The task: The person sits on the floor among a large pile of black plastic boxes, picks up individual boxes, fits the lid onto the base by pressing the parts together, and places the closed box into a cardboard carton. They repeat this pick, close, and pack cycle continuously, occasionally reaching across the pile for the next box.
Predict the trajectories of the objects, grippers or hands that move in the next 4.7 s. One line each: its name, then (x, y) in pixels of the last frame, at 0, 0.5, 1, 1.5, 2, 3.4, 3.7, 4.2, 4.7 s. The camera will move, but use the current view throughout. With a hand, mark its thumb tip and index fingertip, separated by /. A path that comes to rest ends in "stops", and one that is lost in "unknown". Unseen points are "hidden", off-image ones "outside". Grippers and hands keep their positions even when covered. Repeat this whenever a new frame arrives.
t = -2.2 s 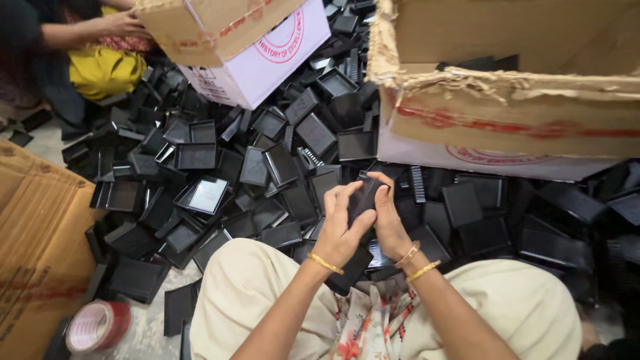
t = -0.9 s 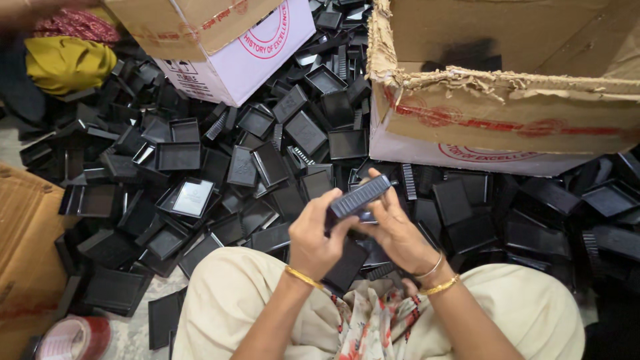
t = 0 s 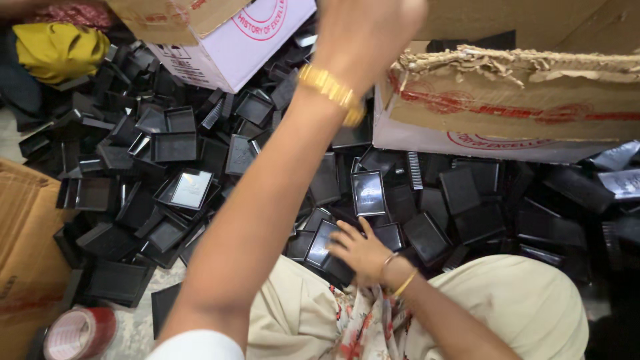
black ribbed plastic box half: (293, 144) (293, 144) (297, 146) (303, 154) (331, 173) hidden hidden hidden hidden
black plastic box half: hidden (355, 195) (354, 212) (364, 194) (363, 185) hidden hidden hidden hidden
black plastic box half: hidden hidden hidden hidden hidden (349, 211) (352, 204) (371, 181) (351, 183)
black plastic box half: hidden hidden hidden hidden hidden hidden (303, 213) (304, 186) (338, 194)
right hand: (352, 270)/(326, 238) (366, 218)/(365, 200) (370, 238)/(365, 212) (362, 202)/(385, 160) (363, 212)/(371, 156) (354, 234)/(358, 209) (352, 224)/(360, 183) (377, 194)/(380, 154) (357, 217)/(356, 161)

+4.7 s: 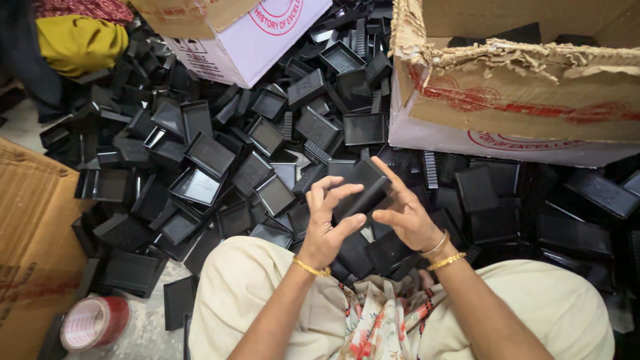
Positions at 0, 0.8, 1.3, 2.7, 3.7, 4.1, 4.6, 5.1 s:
black plastic box half: (368, 183) (365, 196) hidden hidden hidden hidden hidden hidden
black plastic box half: hidden hidden hidden (385, 197) (365, 202) (371, 213) (367, 204) hidden
black plastic box half: (180, 302) (180, 302) (180, 302) (180, 302) (180, 302) (180, 302) (180, 302) (191, 283)
left hand: (361, 221)/(355, 189) (349, 212)/(342, 189) (420, 19)/(411, 13) (288, 243)/(283, 233) (354, 242)/(352, 217) (351, 249)/(356, 220) (351, 226)/(349, 194) (443, 28)/(423, 19)
right hand: (375, 219)/(373, 160) (382, 201)/(377, 178) (357, 269)/(339, 233) (370, 209)/(389, 176) (381, 224)/(373, 174) (380, 230)/(376, 175) (380, 209)/(377, 182) (407, 193)/(429, 169)

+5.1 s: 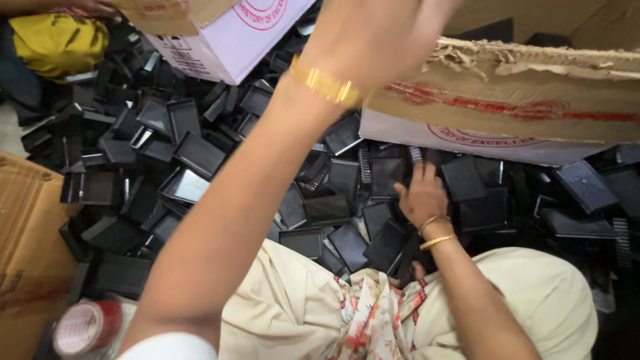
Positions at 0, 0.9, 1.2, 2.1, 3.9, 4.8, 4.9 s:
black plastic box half: (184, 284) (194, 262) (194, 216) (376, 218) hidden hidden hidden
black plastic box half: hidden (424, 240) (425, 205) (384, 210) hidden hidden hidden
left hand: (427, 18)/(408, 10) (201, 267)/(192, 263) (197, 199)/(188, 199) (391, 231)/(370, 198) (427, 64)/(424, 14) (221, 257)/(210, 233) (214, 253)/(205, 232)
right hand: (398, 186)/(419, 161) (413, 249)/(428, 212) (422, 197)/(429, 185) (416, 188)/(391, 186) (371, 237)/(381, 200) (388, 202)/(397, 195) (387, 198)/(399, 187)

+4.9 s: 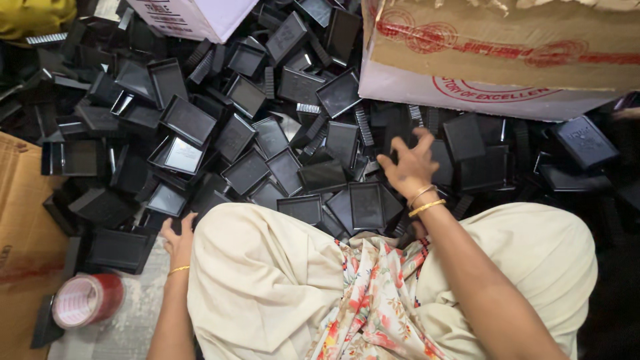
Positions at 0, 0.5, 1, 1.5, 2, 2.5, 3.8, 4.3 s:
black plastic box half: (400, 138) (377, 140) (382, 147) (367, 158) (356, 167) (352, 165) hidden hidden
black plastic box half: hidden hidden hidden (203, 177) (339, 180) (337, 175) hidden hidden
left hand: (206, 223)/(195, 202) (200, 213)/(170, 194) (194, 150)/(193, 144) (214, 183)/(195, 166) (353, 199)/(343, 162) (347, 197)/(339, 157) (254, 145)/(249, 140) (286, 179)/(273, 150)
right hand: (381, 161)/(393, 150) (374, 165)/(397, 120) (383, 155)/(398, 118) (370, 174)/(372, 128) (364, 199)/(352, 138) (357, 199)/(353, 133) (502, 7)/outside (333, 212)/(328, 193)

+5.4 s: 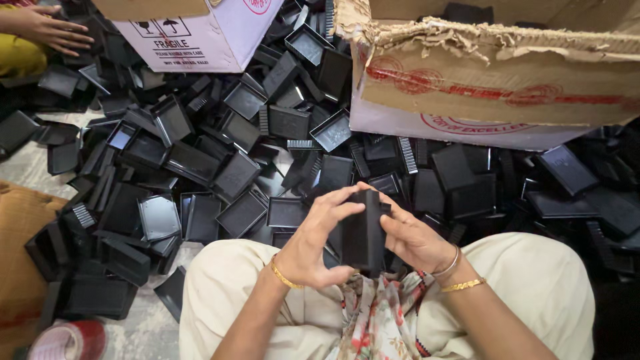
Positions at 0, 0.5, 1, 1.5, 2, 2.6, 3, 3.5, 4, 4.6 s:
black plastic box half: (358, 233) (365, 246) (362, 210) hidden hidden hidden hidden hidden hidden hidden
black ribbed plastic box half: (374, 232) (383, 246) (365, 208) hidden hidden hidden hidden hidden hidden hidden
black plastic box half: hidden hidden hidden (398, 199) (401, 185) (444, 138) (414, 166) (384, 182) (356, 197) (376, 164)
black plastic box half: hidden hidden hidden hidden hidden hidden (209, 206) (198, 187) (341, 209) (371, 169)
left hand: (348, 270)/(357, 206) (343, 281)/(366, 225) (346, 230)/(345, 201) (429, 17)/outside (352, 199)/(349, 166) (221, 178)/(222, 174) (211, 211)/(191, 198) (215, 203)/(176, 163) (350, 236)/(348, 189) (304, 217)/(288, 188)
right hand: (385, 217)/(363, 187) (395, 228)/(361, 193) (390, 202)/(378, 183) (340, 252)/(352, 219) (383, 191)/(403, 161) (464, 144)/(444, 134) (414, 177)/(415, 142) (393, 180)/(394, 150) (360, 224)/(360, 171) (407, 162)/(414, 148)

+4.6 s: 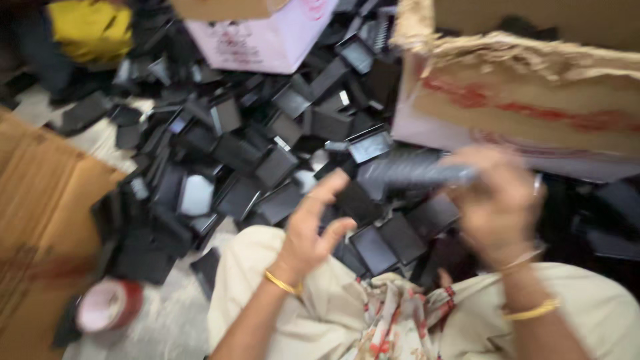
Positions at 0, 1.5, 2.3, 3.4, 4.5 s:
black plastic box half: hidden (413, 192) (390, 198) hidden hidden
black plastic box half: hidden (278, 167) (372, 207) hidden hidden
left hand: (340, 218)/(329, 187) (284, 171)/(268, 160) (386, 223)/(375, 193) (325, 186)/(326, 179) (335, 208)/(324, 199)
right hand: (452, 176)/(463, 162) (448, 175)/(402, 169) (397, 225)/(395, 177) (411, 216)/(413, 188) (481, 166)/(461, 156)

